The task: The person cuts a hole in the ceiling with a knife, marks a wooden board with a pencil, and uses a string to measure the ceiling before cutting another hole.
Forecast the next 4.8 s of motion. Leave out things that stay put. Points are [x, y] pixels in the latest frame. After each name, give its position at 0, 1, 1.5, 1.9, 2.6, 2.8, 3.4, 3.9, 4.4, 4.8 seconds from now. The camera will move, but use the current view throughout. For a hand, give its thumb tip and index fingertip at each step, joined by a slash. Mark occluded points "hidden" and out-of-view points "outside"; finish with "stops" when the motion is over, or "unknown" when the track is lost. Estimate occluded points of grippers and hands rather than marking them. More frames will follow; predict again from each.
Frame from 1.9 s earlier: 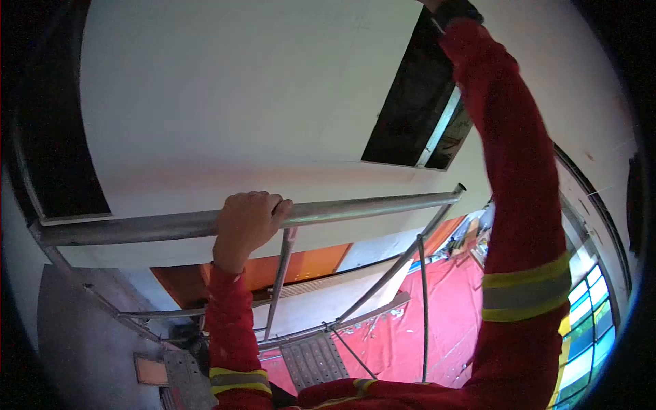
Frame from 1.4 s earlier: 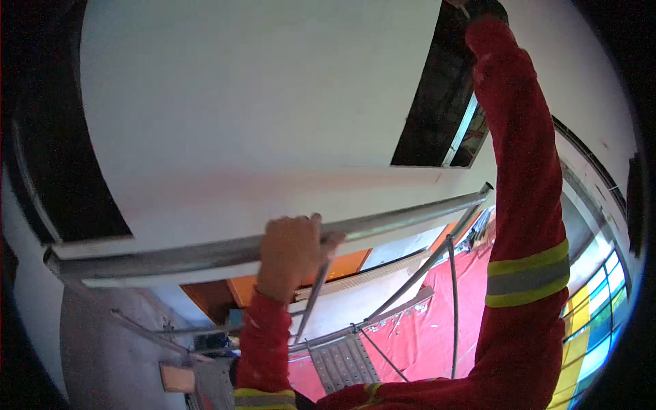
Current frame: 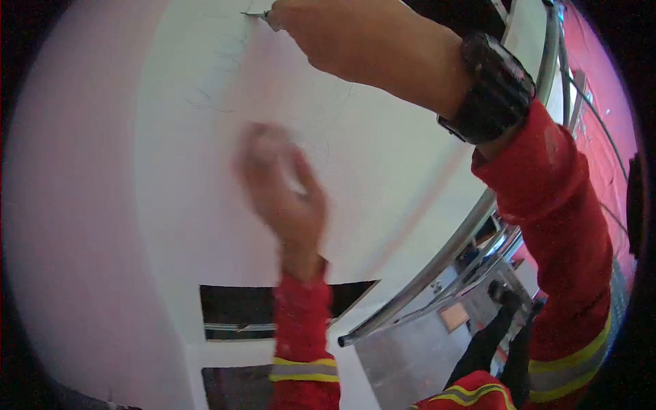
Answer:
thin-bladed drywall knife (jab saw): [266, 16] [283, 13] [285, 9] [283, 10] [280, 14] [304, 20] [290, 14] outside outside outside
left hand: [296, 149]/[284, 131] [234, 64]/[207, 33] [236, 60]/[208, 33] [234, 58]/[213, 33] [457, 408]/[487, 396] [443, 409]/[474, 398] [245, 55]/[233, 21] [232, 14]/outside [239, 25]/outside [243, 27]/outside
right hand: [320, 41]/[324, 34] [315, 38]/[328, 37] [312, 27]/[325, 30] [311, 24]/[315, 25] [320, 34]/[336, 40] [329, 45]/[344, 50] [331, 33]/[349, 36] outside [304, 8]/[318, 12] [307, 12]/[326, 20]

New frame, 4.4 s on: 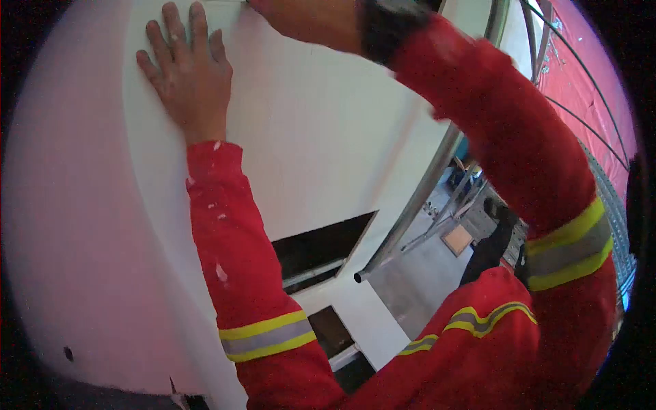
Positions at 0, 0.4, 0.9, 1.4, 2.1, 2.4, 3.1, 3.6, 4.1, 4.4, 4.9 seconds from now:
thin-bladed drywall knife (jab saw): [246, 3] [258, 4] [273, 5] [290, 7] [311, 6] [331, 9] [319, 12] [322, 10] [296, 7] [309, 8] [313, 7]
left hand: [214, 33]/[202, 4] [217, 33]/[206, 6] [221, 31]/[210, 5] [219, 27]/[207, 2] [221, 23]/outside [226, 22]/outside [221, 21]/[209, 0] [220, 23]/[208, 1] [225, 21]/outside [226, 23]/outside [223, 28]/[211, 0]
right hand: [276, 12]/[286, 11] [276, 13]/[293, 15] [324, 17]/[340, 21] [322, 28]/[330, 28] [344, 26]/[353, 28] [356, 30]/[370, 33] [361, 24]/[365, 24] [347, 26]/[355, 29] [322, 23]/[330, 21] [329, 21]/[335, 20] [330, 19]/[330, 16]

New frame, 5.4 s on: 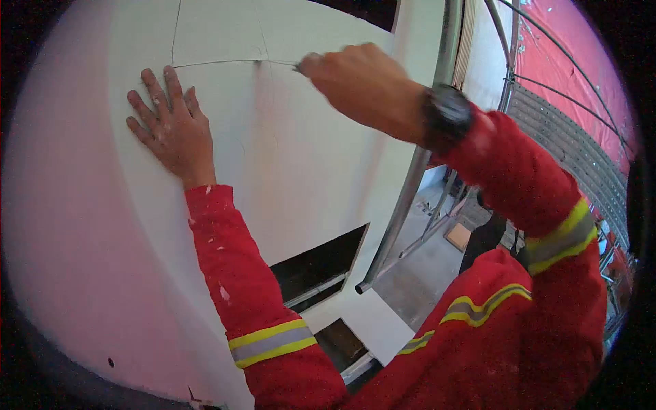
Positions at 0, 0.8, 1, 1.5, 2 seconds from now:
thin-bladed drywall knife (jab saw): [293, 67] [309, 69] [269, 60] [288, 64] [306, 71]
right hand: [322, 79]/[330, 78] [341, 81]/[346, 79] [291, 67]/[293, 63] [311, 73]/[316, 71] [339, 83]/[345, 83]

